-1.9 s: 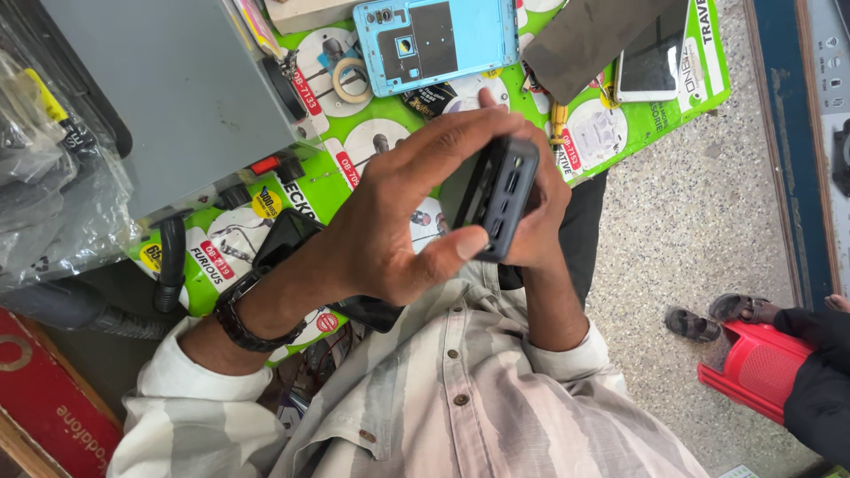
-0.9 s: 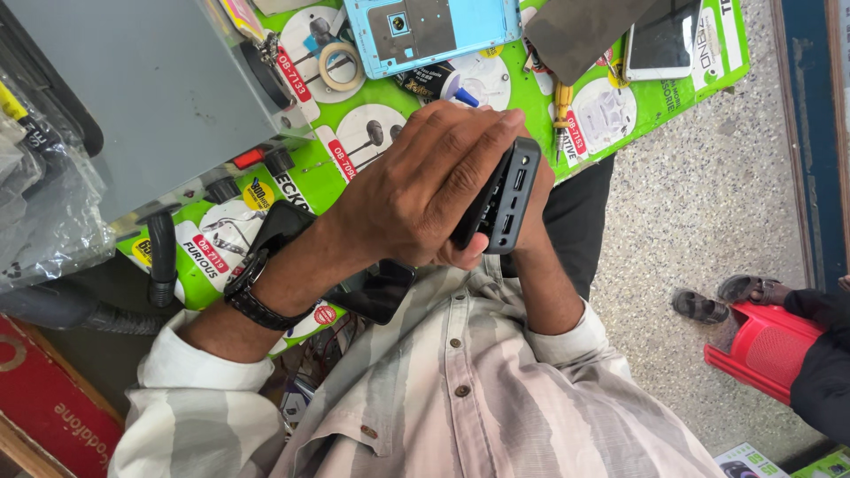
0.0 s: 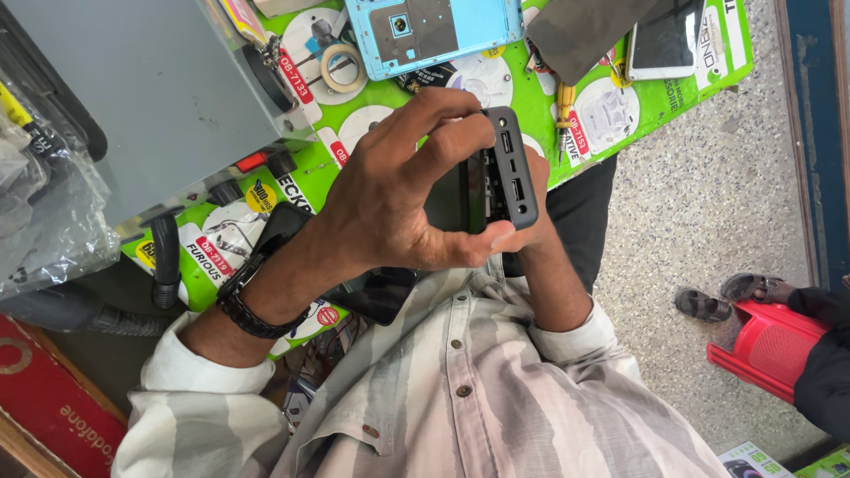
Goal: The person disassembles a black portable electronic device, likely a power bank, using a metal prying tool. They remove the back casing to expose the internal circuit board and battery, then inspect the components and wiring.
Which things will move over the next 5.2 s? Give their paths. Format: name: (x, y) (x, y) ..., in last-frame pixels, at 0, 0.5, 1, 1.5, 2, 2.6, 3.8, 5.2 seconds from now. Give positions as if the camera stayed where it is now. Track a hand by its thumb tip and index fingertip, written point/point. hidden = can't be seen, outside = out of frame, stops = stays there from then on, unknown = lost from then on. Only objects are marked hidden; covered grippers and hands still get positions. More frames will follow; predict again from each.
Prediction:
black power bank: (486, 175) (463, 185) (481, 196) (491, 142) (467, 133) (452, 145) (453, 155) (424, 169)
left hand: (509, 236)/(485, 133) (483, 237)/(474, 139) (480, 258)/(496, 110) (470, 188)/(454, 80) (469, 124)/(474, 45) (472, 120)/(490, 58) (472, 114)/(469, 77) (422, 74)/(450, 66)
right hand: (479, 233)/(471, 151) (455, 226)/(458, 155) (479, 177)/(485, 123) (468, 198)/(540, 44) (472, 157)/(549, 57) (436, 196)/(525, 82) (532, 49)/(484, 83) (489, 82)/(451, 64)

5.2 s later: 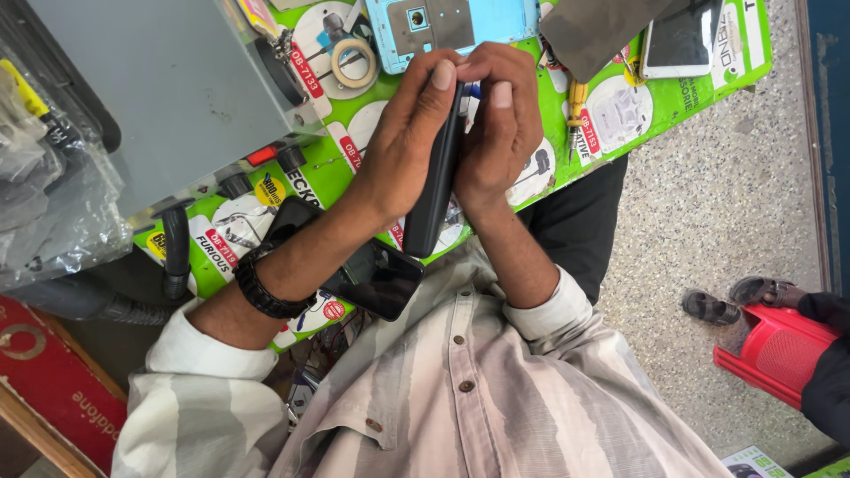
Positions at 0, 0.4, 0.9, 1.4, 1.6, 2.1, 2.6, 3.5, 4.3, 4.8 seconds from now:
black power bank: (437, 170) (449, 174) (440, 168) (439, 170) (442, 172) (415, 176) (409, 201) (425, 101) (447, 135) (452, 138)
thin black prying sheet with gold lettering: (595, 28) (595, 28) (595, 28) (595, 28) (595, 28) (595, 28) (595, 28) (616, 14) (657, 146) (661, 283)
left hand: (439, 74)/(466, 65) (452, 100)/(471, 79) (445, 85)/(466, 70) (450, 94)/(465, 76) (457, 101)/(469, 79) (459, 96)/(468, 86) (470, 114)/(481, 124) (411, 59)/(388, 36) (460, 116)/(428, 79) (483, 137)/(441, 102)
right hand: (507, 83)/(468, 64) (537, 74)/(482, 54) (537, 56)/(470, 31) (520, 92)/(476, 76) (521, 101)/(480, 90) (463, 137)/(483, 98) (464, 160)/(463, 139) (579, 41)/(666, 7) (547, 166)/(577, 129) (495, 191)/(518, 176)

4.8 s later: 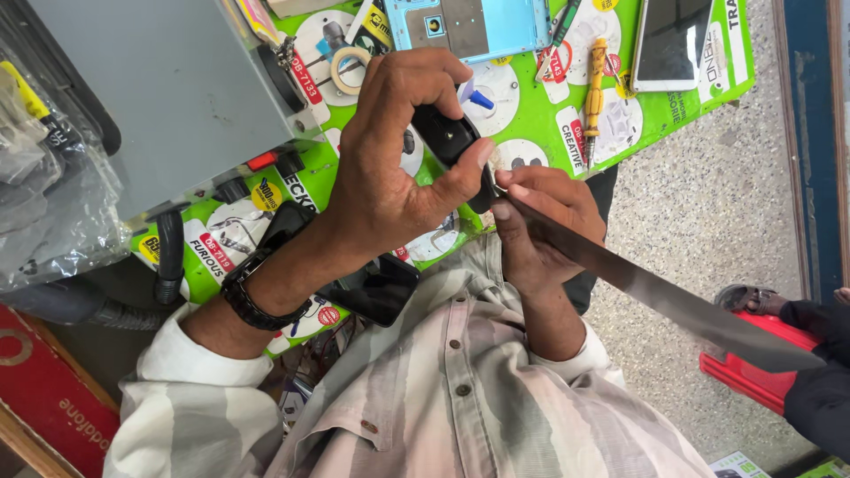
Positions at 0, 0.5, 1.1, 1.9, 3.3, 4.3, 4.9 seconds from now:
black power bank: (454, 149) (467, 161) (432, 103) (429, 100) (443, 106) (424, 91) (454, 110)
thin black prying sheet with gold lettering: (657, 292) (584, 326) (543, 235) (534, 202) (559, 238) (522, 211) (613, 277)
left hand: (484, 148)/(445, 114) (497, 161)/(466, 124) (483, 142)/(447, 100) (478, 145)/(445, 99) (492, 141)/(459, 98) (426, 93)/(394, 64) (499, 164)/(479, 121)
right hand: (494, 200)/(517, 186) (497, 187)/(512, 182) (480, 178)/(497, 161) (477, 173)/(487, 148) (485, 171)/(501, 150) (493, 186)/(503, 166) (502, 195)/(520, 186)

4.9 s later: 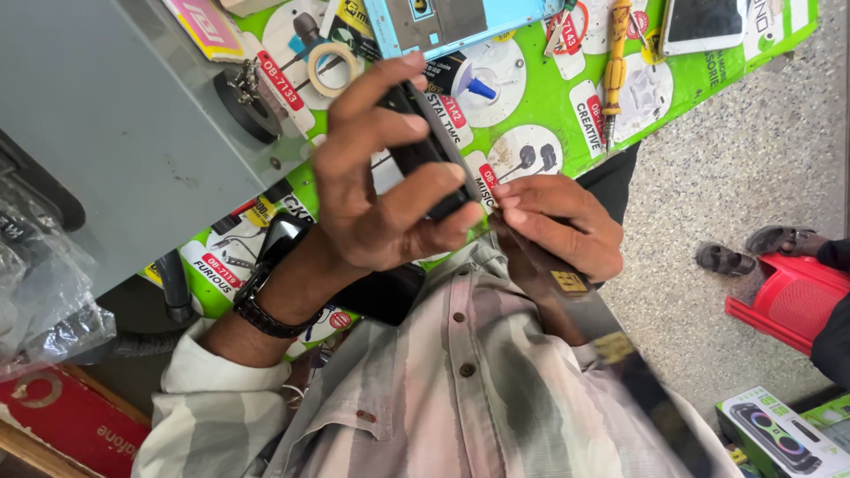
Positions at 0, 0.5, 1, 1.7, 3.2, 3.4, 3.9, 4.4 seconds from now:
black power bank: (428, 153) (471, 163) (471, 160) (458, 150) (430, 154) (429, 146) (410, 160) (416, 161)
thin black prying sheet with gold lettering: (611, 348) (687, 307) (688, 323) (574, 360) (523, 226) (563, 320) (524, 335) (523, 249)
left hand: (484, 209)/(455, 171) (482, 216)/(499, 190) (492, 213)/(512, 185) (478, 207)/(498, 170) (432, 134)/(392, 118) (439, 138)/(393, 116) (453, 151)/(409, 132) (417, 127)/(374, 109)
right hand: (495, 216)/(514, 210) (517, 223)/(542, 210) (519, 217)/(538, 199) (492, 223)/(514, 202) (447, 183)/(475, 179) (447, 176)/(476, 172) (462, 191)/(478, 176) (476, 195)/(485, 188)

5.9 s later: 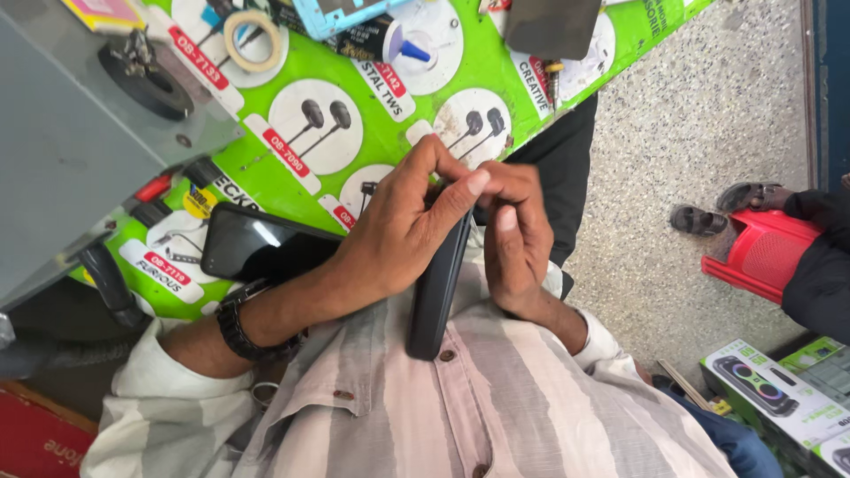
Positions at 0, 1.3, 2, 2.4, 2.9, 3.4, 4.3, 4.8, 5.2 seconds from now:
black power bank: (441, 272) (426, 278) (404, 201) (365, 204) (449, 190) (408, 160) (405, 154) (403, 161) (403, 162)
left hand: (478, 187)/(459, 185) (452, 174)/(437, 184) (332, 159)/(368, 113) (321, 262)/(359, 133) (382, 380)/(425, 264) (426, 160)/(394, 16) (437, 169)/(377, 34) (411, 148)/(378, 29) (411, 151)/(381, 31)
right hand: (508, 214)/(484, 183) (460, 213)/(479, 181) (426, 266)/(447, 139) (376, 247)/(421, 139) (444, 195)/(476, 208) (443, 172)/(437, 193) (455, 95)/(427, 44) (466, 67)/(425, 47) (471, 66)/(428, 51)

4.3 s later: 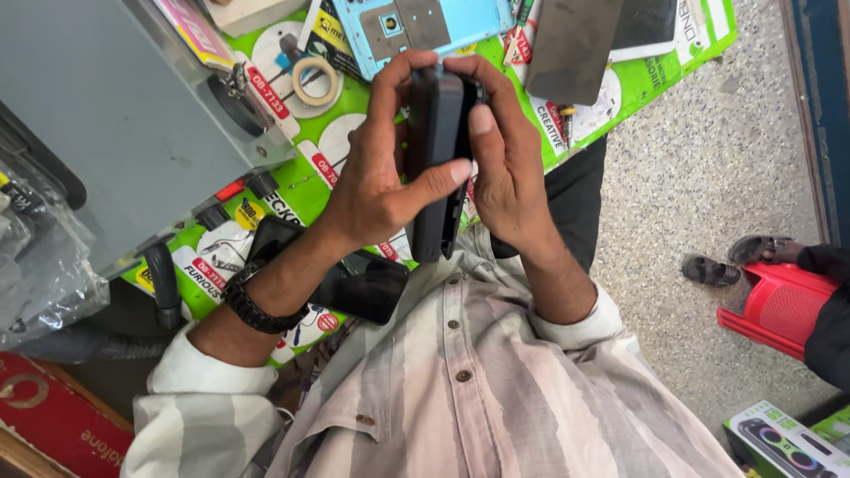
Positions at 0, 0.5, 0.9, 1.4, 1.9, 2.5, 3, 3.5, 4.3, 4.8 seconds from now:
black power bank: (436, 159) (432, 167) (433, 168) (426, 179) (478, 285) (468, 297) (472, 307) (469, 308) (475, 207) (452, 118)
left hand: (460, 173)/(419, 67) (440, 154)/(418, 67) (441, 156)/(420, 68) (438, 176)/(426, 81) (489, 307)/(482, 194) (494, 305)/(475, 224) (491, 316)/(475, 238) (495, 310)/(468, 230) (473, 248)/(467, 222) (474, 189)/(446, 100)
right hand: (478, 112)/(457, 76) (486, 93)/(454, 81) (491, 92)/(456, 84) (461, 111)/(455, 92) (548, 254)/(511, 210) (527, 264)/(513, 250) (538, 280)/(527, 268) (523, 274)/(506, 257) (467, 281)/(507, 166) (485, 217)/(527, 73)

